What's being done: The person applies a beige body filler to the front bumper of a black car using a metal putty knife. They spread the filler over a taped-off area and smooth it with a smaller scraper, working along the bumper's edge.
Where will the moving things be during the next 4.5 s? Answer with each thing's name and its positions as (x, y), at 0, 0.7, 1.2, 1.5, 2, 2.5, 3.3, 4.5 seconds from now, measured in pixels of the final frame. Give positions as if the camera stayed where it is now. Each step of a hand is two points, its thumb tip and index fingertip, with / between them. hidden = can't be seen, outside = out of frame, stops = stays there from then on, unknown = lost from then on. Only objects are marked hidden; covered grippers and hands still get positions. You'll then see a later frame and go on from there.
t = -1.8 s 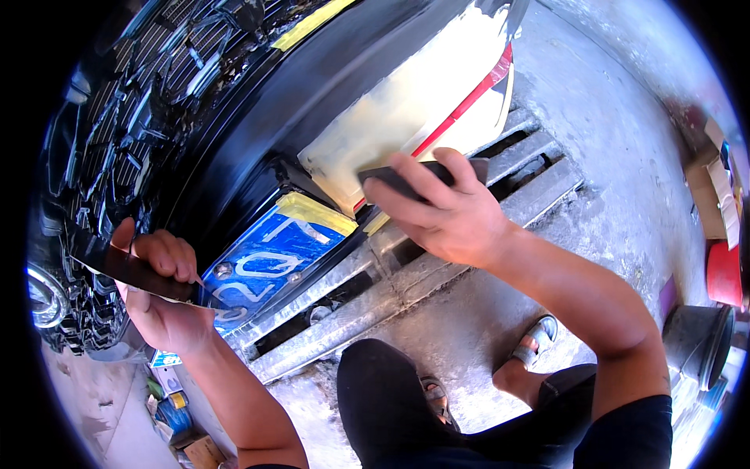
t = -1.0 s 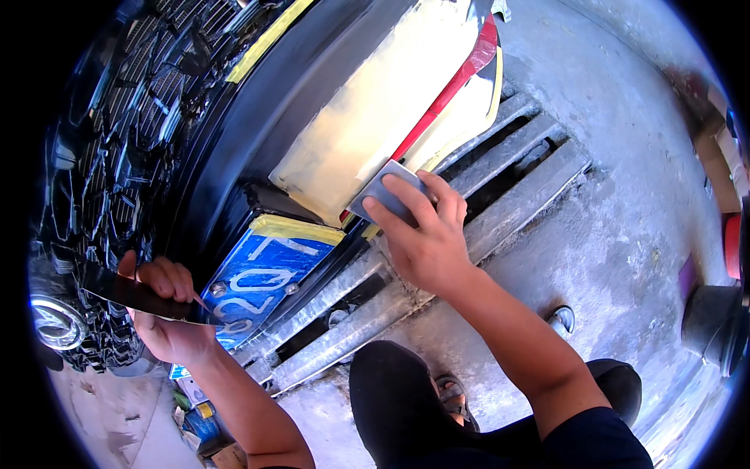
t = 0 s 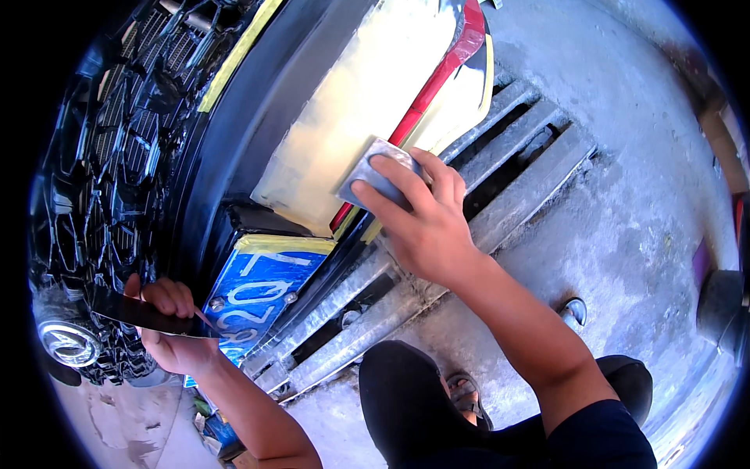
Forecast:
metal putty blade with a blob of beige filler: (150, 315) (149, 315) (147, 309) (263, 312) (375, 341) (405, 351) (404, 362) (366, 359)
plain dark metal scraper: (384, 181) (383, 207) (391, 221) (344, 344) (393, 210) (367, 186) (401, 310) (393, 275)
left hand: (141, 317)/(135, 269) (143, 318)/(135, 269) (142, 312)/(136, 267) (260, 346)/(243, 313) (361, 353)/(353, 340) (396, 366)/(391, 348) (395, 377)/(391, 337) (361, 377)/(349, 344)
right hand: (400, 220)/(363, 194) (387, 234)/(363, 214) (394, 255)/(376, 222) (393, 399)/(347, 360) (404, 247)/(375, 235) (386, 226)/(355, 226) (412, 312)/(378, 288) (388, 277)/(374, 246)

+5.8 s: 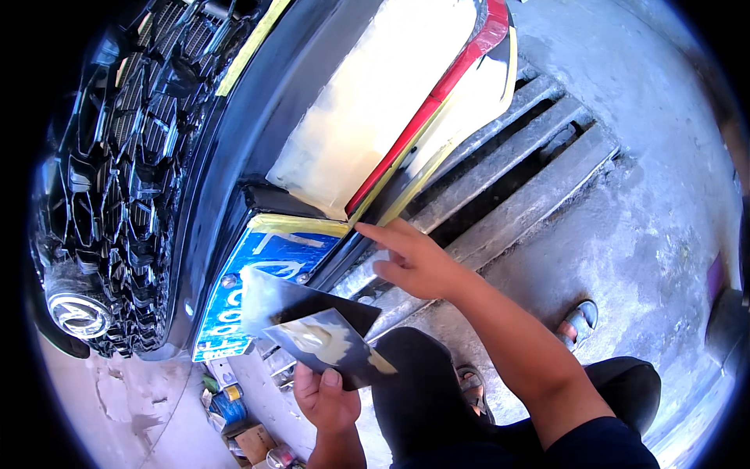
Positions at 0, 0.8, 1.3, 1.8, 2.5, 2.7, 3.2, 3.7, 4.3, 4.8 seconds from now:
metal putty blade with a blob of beige filler: (332, 348) (303, 309) (305, 336) (309, 345) (302, 360) (301, 359) (302, 360) (303, 362) (305, 362) (299, 362)
plain dark metal scraper: (299, 305) (253, 267) (259, 309) (258, 316) (250, 333) (248, 330) (251, 332) (252, 334) (255, 334) (248, 332)
left hand: (328, 376)/(308, 339) (305, 343)/(274, 312) (309, 367)/(279, 335) (315, 374)/(285, 342) (309, 388)/(277, 355) (309, 389)/(277, 355) (310, 390)/(282, 356) (308, 389)/(280, 359) (309, 390)/(278, 359) (306, 390)/(274, 358)
right hand: (377, 269)/(358, 225) (394, 314)/(352, 302) (372, 264)/(353, 225) (354, 258)/(344, 216) (327, 263)/(322, 231) (361, 253)/(326, 208) (382, 228)/(331, 206) (392, 215)/(340, 197) (374, 233)/(320, 195) (376, 254)/(335, 211)

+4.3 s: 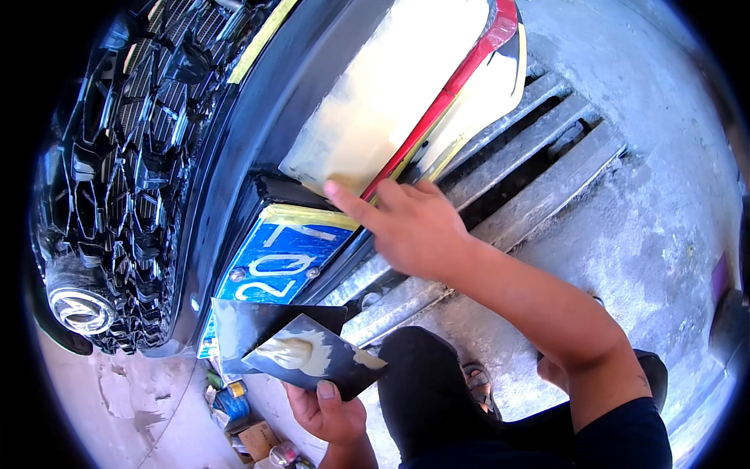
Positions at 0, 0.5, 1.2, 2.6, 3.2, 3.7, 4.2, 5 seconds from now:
plain dark metal scraper: (265, 328) (258, 327) (250, 331) (256, 328) (256, 335) (253, 329) stops
right hand: (389, 226)/(335, 186) (389, 248)/(349, 203) (350, 204)/(388, 199) (313, 184)/(365, 184) (340, 199)/(384, 202) (348, 202)/(394, 201) (370, 185)/(421, 173) (416, 144)/(441, 159)

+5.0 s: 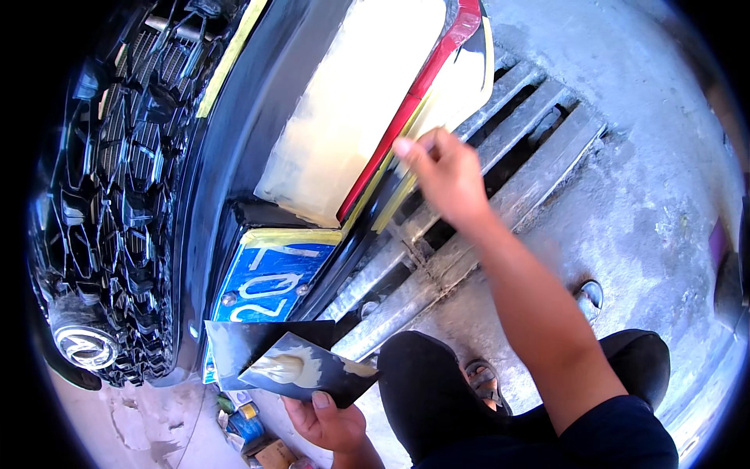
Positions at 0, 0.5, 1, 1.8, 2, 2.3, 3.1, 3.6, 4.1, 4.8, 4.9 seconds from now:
metal putty blade with a blob of beige filler: (302, 369) (303, 369) (298, 374) (297, 382) (350, 366) (435, 358) (329, 271) (397, 345) (372, 350) (365, 348) (364, 349)
plain dark metal scraper: (250, 344) (251, 344) (246, 350) (248, 355) (314, 320) (423, 290) (456, 292) (391, 174) (374, 208) (379, 203) (396, 171)
right hand: (390, 151)/(417, 162) (334, 241)/(364, 200) (347, 197)/(391, 153) (329, 274)/(367, 202) (380, 259)/(386, 227) (460, 265)/(386, 265) (452, 313)/(426, 272) (393, 207)/(385, 161) (372, 243)/(358, 204) (381, 236)/(364, 201) (390, 210)/(377, 171)

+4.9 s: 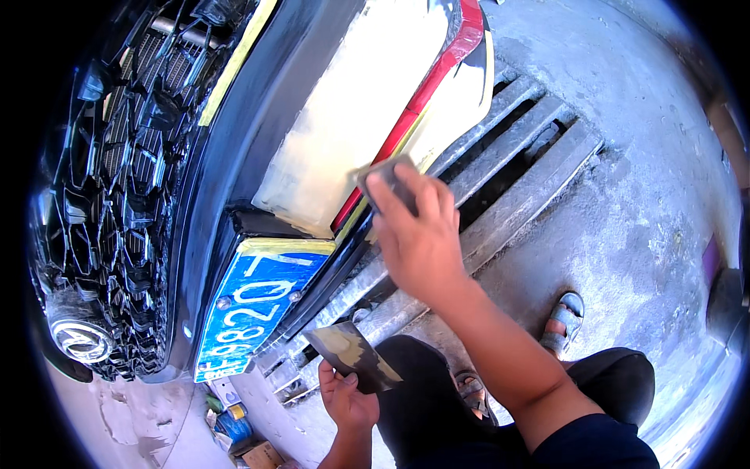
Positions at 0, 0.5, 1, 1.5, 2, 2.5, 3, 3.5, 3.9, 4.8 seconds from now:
metal putty blade with a blob of beige filler: (353, 356) (308, 326) (293, 271) (158, 215) (168, 194) stops
plain dark metal scraper: (390, 185) (394, 208) (396, 251) (424, 181) (403, 164) (405, 160) (404, 161) (398, 177) (397, 174) (417, 138)
left hand: (352, 379)/(335, 351) (321, 357)/(285, 323) (314, 317)/(262, 290) (155, 258)/(127, 226) (157, 231)/(135, 203) stops
right hand: (383, 223)/(372, 185) (393, 243)/(382, 205) (415, 298)/(390, 270) (427, 217)/(418, 185) (409, 201)/(377, 174) (409, 199)/(377, 172) (406, 198)/(374, 173) (401, 210)/(368, 185) (399, 209)/(368, 186) (421, 172)/(389, 145)

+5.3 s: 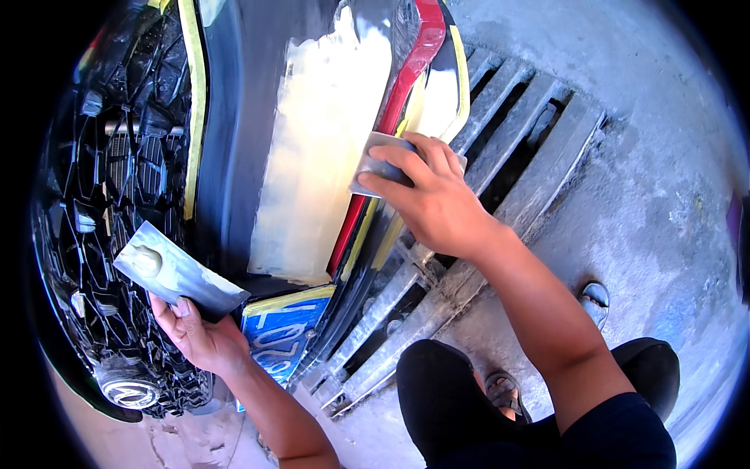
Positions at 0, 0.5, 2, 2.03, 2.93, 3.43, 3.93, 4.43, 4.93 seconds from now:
metal putty blade with a blob of beige filler: (179, 272) (179, 273) (180, 266) (180, 264) (188, 200) (194, 182) (192, 181) (185, 184) (184, 187)
plain dark metal scraper: (396, 168) (381, 194) (361, 230) (363, 237) (393, 154) (370, 187) (380, 173) (384, 177) (380, 196)
left hand: (176, 303)/(155, 283) (176, 304)/(154, 286) (178, 297)/(156, 274) (179, 295)/(157, 273) (173, 237)/(159, 199) (180, 212)/(165, 178) (176, 213)/(164, 177) (171, 217)/(160, 182) (170, 218)/(158, 182)
right hand: (409, 199)/(372, 182) (400, 224)/(366, 202) (362, 266)/(343, 233) (364, 270)/(345, 238) (388, 196)/(375, 151) (381, 231)/(351, 196) (382, 218)/(359, 182) (386, 218)/(365, 183) (388, 231)/(363, 198)

